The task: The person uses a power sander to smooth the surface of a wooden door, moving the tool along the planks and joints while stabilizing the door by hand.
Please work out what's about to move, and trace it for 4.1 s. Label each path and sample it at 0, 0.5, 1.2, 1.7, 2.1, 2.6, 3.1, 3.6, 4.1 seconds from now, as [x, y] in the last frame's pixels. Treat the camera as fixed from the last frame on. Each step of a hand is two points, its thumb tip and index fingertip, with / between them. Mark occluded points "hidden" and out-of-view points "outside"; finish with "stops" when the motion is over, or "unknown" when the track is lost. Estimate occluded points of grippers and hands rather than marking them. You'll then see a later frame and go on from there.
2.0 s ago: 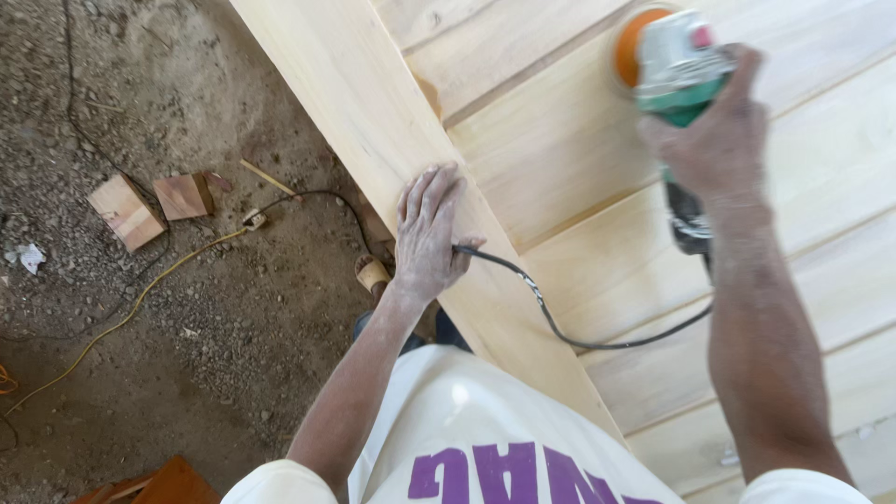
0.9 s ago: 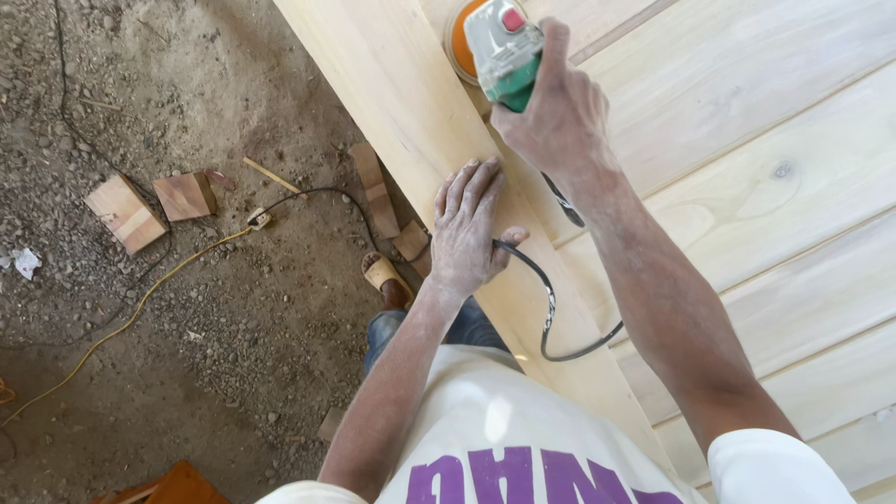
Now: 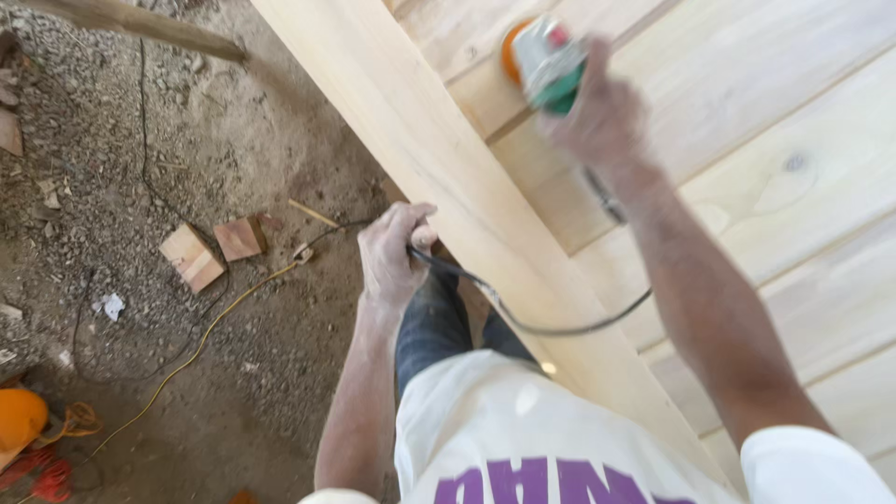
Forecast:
green and silver power sander with orange disc: [559, 84] [568, 159] [572, 135] [555, 110] [580, 115] [587, 116] [698, 46] outside outside
left hand: [436, 221]/[429, 208] [454, 182]/[437, 158] [453, 89]/[438, 72] [458, 72]/[447, 54] [460, 69]/[448, 52] [468, 68]/[454, 47] [463, 73]/[451, 53] [478, 70]/[460, 47] [478, 73]/[460, 52]
right hand: [548, 106]/[586, 40] [556, 177]/[601, 111] [556, 162]/[604, 102] [540, 138]/[587, 73] [559, 144]/[610, 84] [570, 135]/[628, 78] [666, 73]/[738, 16] outside outside

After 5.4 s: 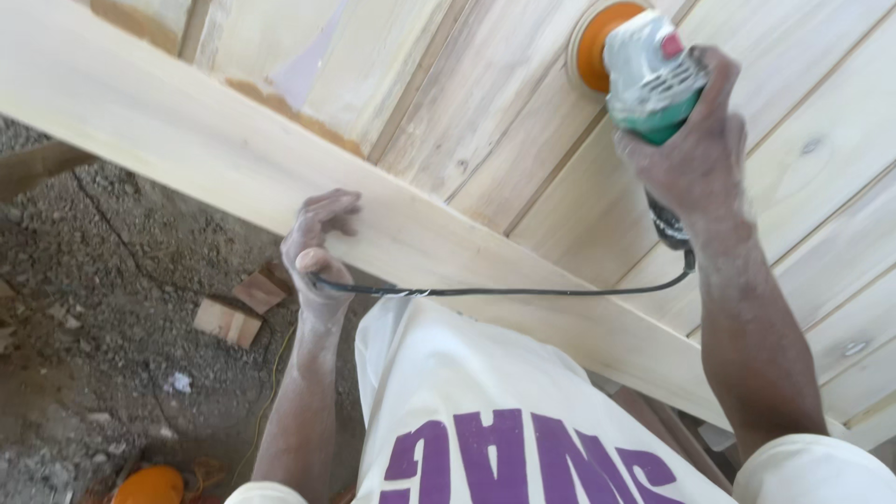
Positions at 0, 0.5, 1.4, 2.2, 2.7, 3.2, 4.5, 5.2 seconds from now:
green and silver power sander with orange disc: [654, 106] [537, 215] [514, 226] [675, 74] [536, 176] outside [523, 208] outside
left hand: [309, 259]/[353, 201] [332, 259]/[371, 208] [345, 259]/[376, 208] [358, 250]/[389, 199] [367, 243]/[393, 198] [365, 249]/[393, 196] [378, 315]/[431, 256] [452, 292]/[469, 248]
right hand: [623, 125]/[699, 58] [525, 243]/[562, 177] [509, 249]/[542, 183] [640, 95]/[721, 14] [537, 208]/[556, 132] outside [514, 237]/[546, 168] outside

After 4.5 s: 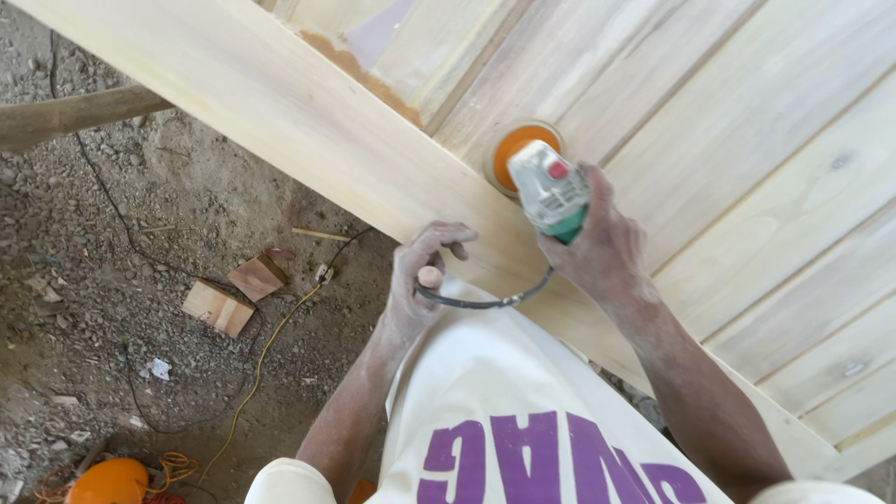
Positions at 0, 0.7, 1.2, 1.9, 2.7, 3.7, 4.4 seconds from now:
green and silver power sander with orange disc: [557, 207] outside [701, 40] [690, 139] [529, 165] [455, 132] [486, 174]
left hand: [431, 281]/[471, 238] [475, 281]/[498, 240] [467, 252]/[479, 218] [477, 236]/[471, 188] [433, 288]/[430, 258] [445, 255]/[442, 230] [415, 263]/[407, 235]
right hand: [542, 234]/[586, 171] [748, 12]/outside [666, 77]/outside [661, 154]/[747, 91] [508, 189]/[549, 109] [452, 165]/[478, 76] [477, 202]/[509, 119]

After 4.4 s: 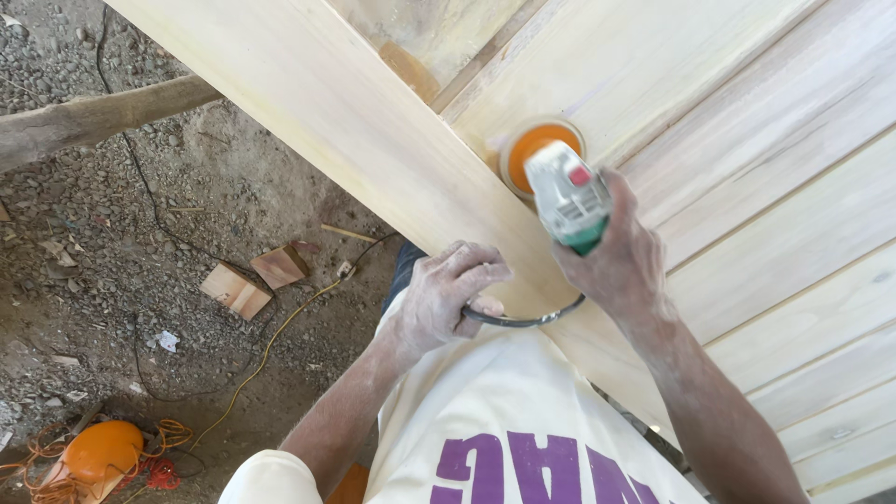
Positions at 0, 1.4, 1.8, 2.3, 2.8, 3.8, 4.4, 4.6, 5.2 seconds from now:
green and silver power sander with orange disc: [575, 216] [565, 185] [597, 235] [533, 159] [575, 109] [610, 255] [744, 108] [743, 103] [604, 217]
left hand: [508, 301]/[501, 273] [502, 245]/[493, 227] [505, 270]/[495, 247] [460, 216]/[458, 201] [455, 207]/[453, 189] [521, 321]/[533, 272] [535, 266]/[559, 242] [533, 275]/[552, 251] [525, 348]/[556, 326]
right hand: [559, 239]/[610, 169] [551, 219]/[600, 140] [574, 254]/[633, 195] [524, 198]/[569, 116] [554, 140]/[616, 49] [589, 276]/[647, 223] [708, 122]/[808, 67] [702, 111]/[804, 67] [580, 241]/[642, 189]

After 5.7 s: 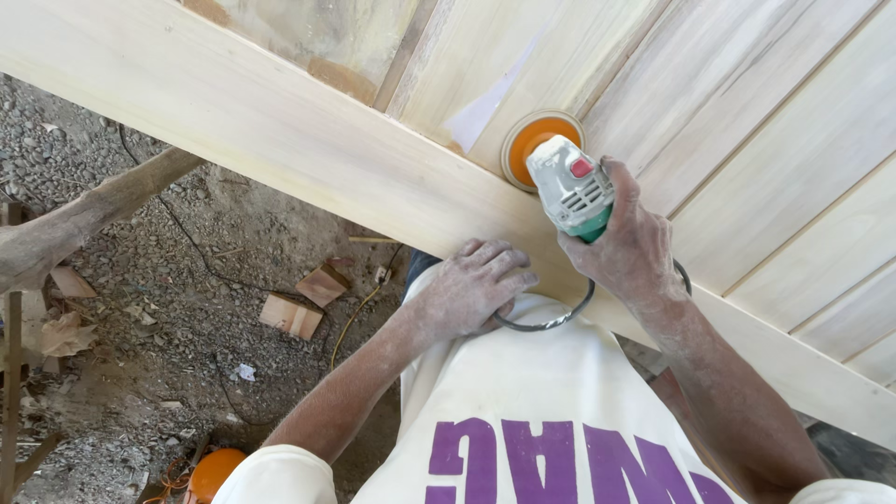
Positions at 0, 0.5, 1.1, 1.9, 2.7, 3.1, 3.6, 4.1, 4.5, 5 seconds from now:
green and silver power sander with orange disc: [580, 204] [588, 183] outside outside outside outside outside [516, 113] [548, 33] outside
left hand: [506, 312]/[529, 280] [488, 261]/[509, 231] [502, 248]/[523, 206] [498, 245]/[517, 212] [500, 244]/[514, 215] [507, 235]/[510, 214] [512, 234]/[518, 212] [508, 242]/[519, 213] [512, 241]/[517, 218] [514, 237]/[517, 215]
right hand: [565, 230]/[611, 163] [571, 213]/[620, 142] outside outside outside outside outside [523, 146]/[541, 46] [535, 81]/outside outside

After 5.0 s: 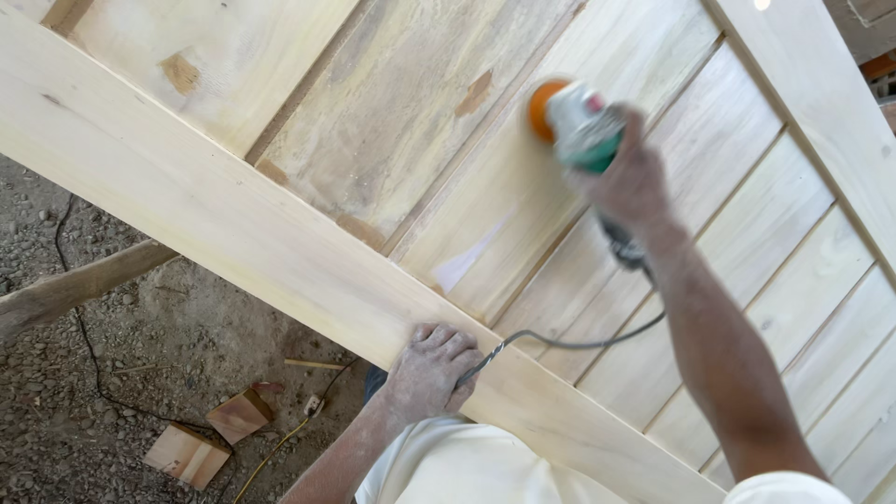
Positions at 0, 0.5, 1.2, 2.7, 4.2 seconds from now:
green and silver power sander with orange disc: [592, 143] [624, 124] [464, 257] [428, 242] [524, 237]
left hand: [472, 383]/[475, 363] [457, 370]/[463, 339] [413, 351]/[417, 327] [413, 328]/[410, 308] [426, 323]/[427, 289]
right hand: [570, 170]/[615, 111] [602, 145]/[652, 91] [462, 283]/[485, 220] [426, 264]/[444, 204] [516, 264]/[553, 209]

